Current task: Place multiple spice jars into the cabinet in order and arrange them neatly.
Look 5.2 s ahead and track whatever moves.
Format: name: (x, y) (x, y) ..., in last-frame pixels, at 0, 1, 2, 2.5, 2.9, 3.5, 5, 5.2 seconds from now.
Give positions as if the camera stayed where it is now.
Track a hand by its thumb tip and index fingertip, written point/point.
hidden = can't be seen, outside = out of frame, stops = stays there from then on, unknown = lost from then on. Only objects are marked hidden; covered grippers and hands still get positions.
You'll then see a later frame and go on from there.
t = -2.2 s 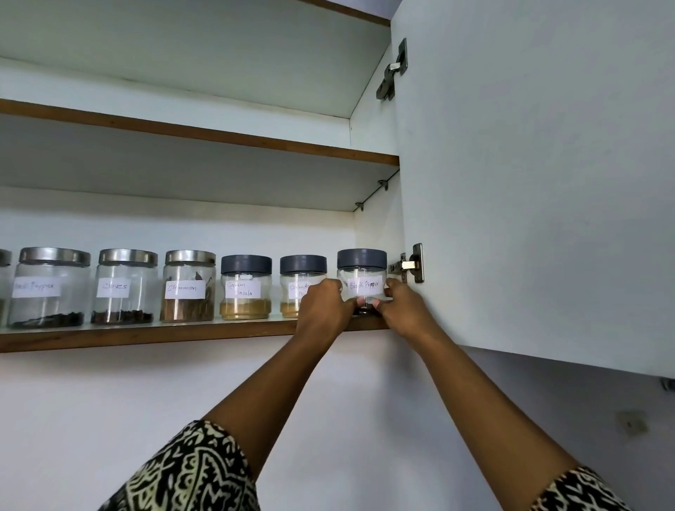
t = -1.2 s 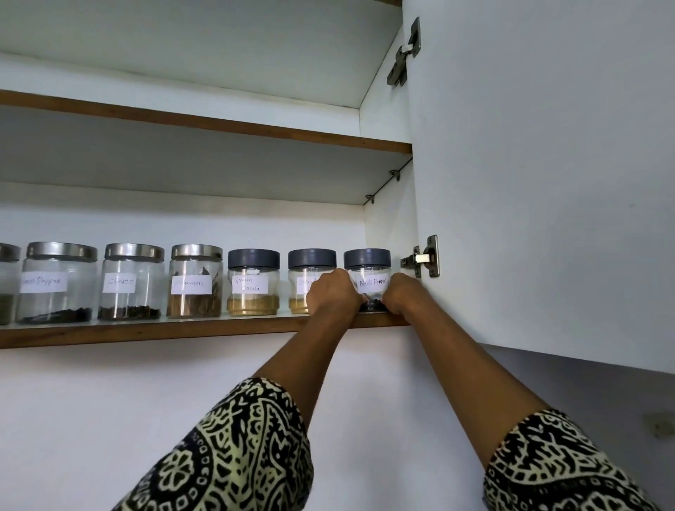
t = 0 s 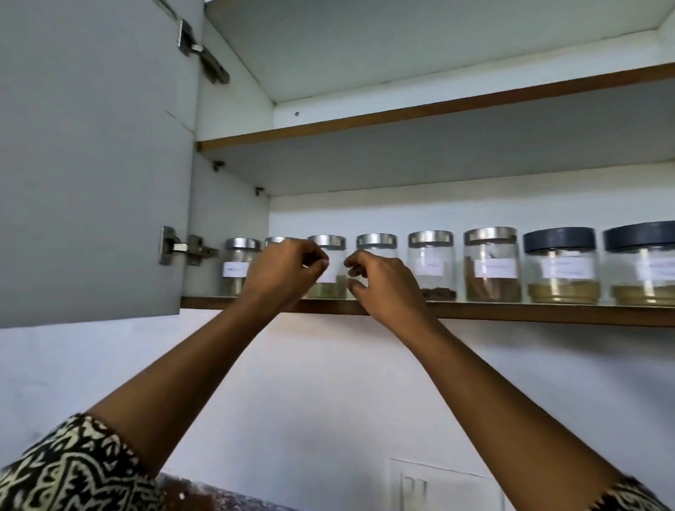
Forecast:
steel-lid jar of brown spice: (241, 268) (249, 272) (270, 275) stops
steel-lid jar of orange chilli powder: (276, 244) (280, 272) (296, 274) (301, 272) stops
steel-lid jar of black pepper: (377, 253) (377, 253) (377, 253) (377, 253) (377, 269) (374, 271) (371, 277) (371, 277)
left hand: (325, 260)/(327, 262) (250, 263)/(254, 246) (264, 257)/(270, 246) (294, 246)/(296, 232) (335, 248)/(342, 231) (331, 258)/(343, 238) (373, 245)/(374, 214) (434, 235)/(431, 201)
right hand: (348, 278)/(345, 261) (283, 264)/(288, 245) (296, 251)/(299, 247) (297, 234)/(302, 219) (356, 248)/(361, 220) (363, 257)/(368, 238) (384, 234)/(378, 209) (441, 233)/(439, 207)

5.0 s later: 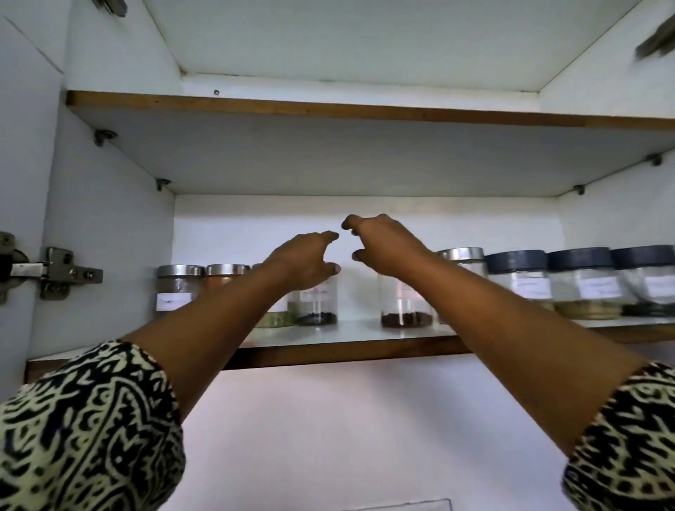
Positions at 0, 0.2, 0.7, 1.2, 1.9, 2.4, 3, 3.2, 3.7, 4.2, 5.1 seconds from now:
steel-lid jar of cloves: (405, 298) (405, 298) (407, 291) (370, 292) (359, 293) stops
steel-lid jar of cinnamon: (463, 267) (463, 267) (464, 288) (420, 290) (398, 291) (405, 288) stops
grey-lid jar of garam masala: (520, 281) (520, 281) (520, 281) (520, 281) (520, 281) (520, 281) (523, 289) (512, 289) (449, 291) (437, 292) (432, 288)
grey-lid jar of coriander powder: (585, 283) (585, 283) (585, 283) (585, 283) (585, 283) (585, 283) (585, 283) (573, 285) (505, 289) (485, 289) (498, 287)
left hand: (341, 264)/(336, 226) (422, 255)/(410, 216) (414, 266)/(406, 249) (370, 268)/(370, 260) (360, 269)/(361, 262) (390, 248)/(390, 224) (547, 255)/(534, 243) (527, 261)/(515, 253) (461, 269)/(453, 262) (449, 270)/(443, 265) (584, 278)/(565, 256)
right hand: (355, 251)/(345, 221) (426, 253)/(416, 224) (465, 275)/(446, 251) (418, 277)/(406, 257) (398, 281)/(388, 265) (420, 251)/(412, 222) (605, 267)/(581, 242) (590, 272)/(570, 255) (510, 279)/(501, 266) (486, 279)/(480, 269) (556, 280)/(539, 249)

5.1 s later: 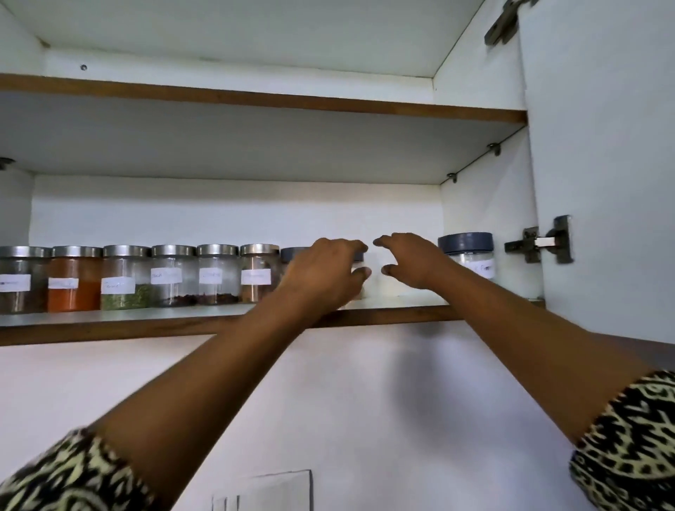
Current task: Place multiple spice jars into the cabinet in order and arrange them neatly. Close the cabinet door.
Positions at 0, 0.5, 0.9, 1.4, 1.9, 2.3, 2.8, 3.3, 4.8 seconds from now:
grey-lid jar of black pepper: (468, 261) (469, 267) (454, 268) (404, 271) (391, 274) (391, 274) (431, 275) (431, 275) hidden
wood-grain cabinet door: (610, 158) (610, 158) (610, 158) (610, 158) (610, 158) (610, 158) (610, 158) (610, 158) outside
left hand: (368, 263)/(367, 241) (412, 335)/(384, 301) (401, 338)/(380, 293) (392, 330)/(386, 289) (391, 329)/(388, 288) (389, 329)/(388, 289) (410, 348)/(392, 288) unknown
right hand: (381, 265)/(375, 235) (492, 255)/(476, 230) (464, 253)/(455, 240) (413, 260)/(400, 247) (397, 258)/(383, 245) (397, 260)/(381, 246) (431, 272)/(418, 257) unknown

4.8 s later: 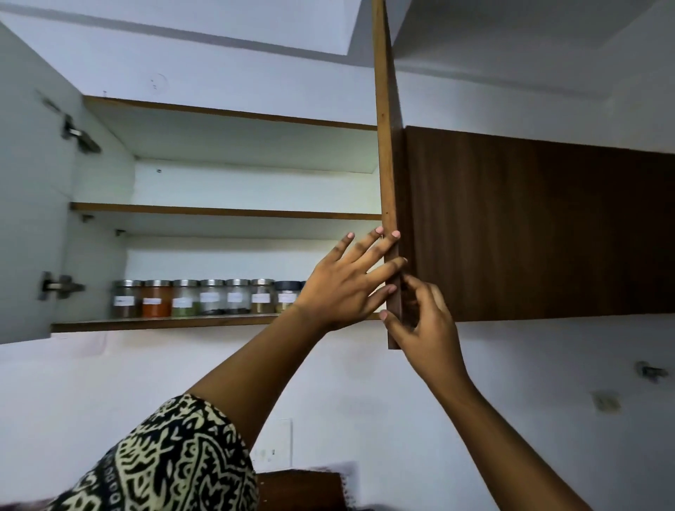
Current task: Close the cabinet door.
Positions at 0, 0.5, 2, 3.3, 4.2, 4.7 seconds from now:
wood-grain cabinet door: (390, 179) (346, 211) (333, 228) (317, 225) stops
wood-grain cabinet door: (32, 190) (32, 190) (32, 190) outside outside (127, 234)
left hand: (390, 284)/(394, 261) (277, 298)/(283, 271) (255, 302)/(256, 275) outside (75, 292)/(67, 237) (220, 284)/(210, 251)
right hand: (381, 310)/(400, 273) (268, 307)/(294, 275) (245, 317)/(272, 282) outside (70, 240)/(88, 226) (232, 262)/(219, 242)

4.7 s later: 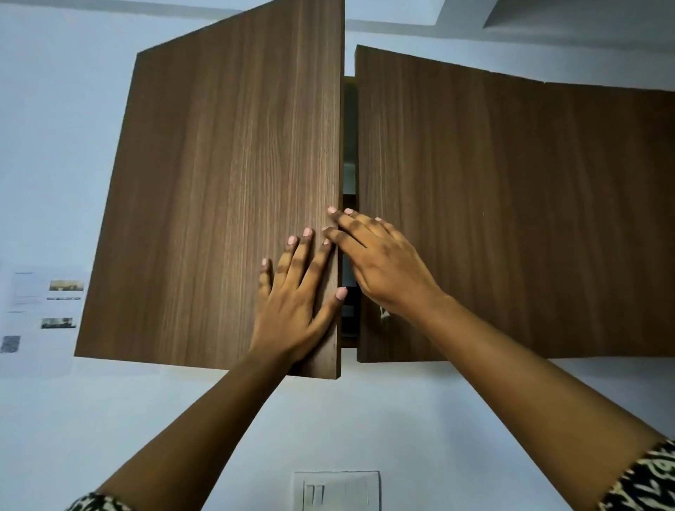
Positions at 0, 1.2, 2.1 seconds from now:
wood-grain cabinet door: (464, 211) (452, 220) (455, 221)
wood-grain cabinet door: (216, 195) (226, 207) (224, 207)
left hand: (340, 287)/(321, 235) (347, 292)/(339, 263) (341, 295)/(331, 264)
right hand: (353, 253)/(330, 224) (367, 282)/(374, 259) (360, 291)/(371, 264)

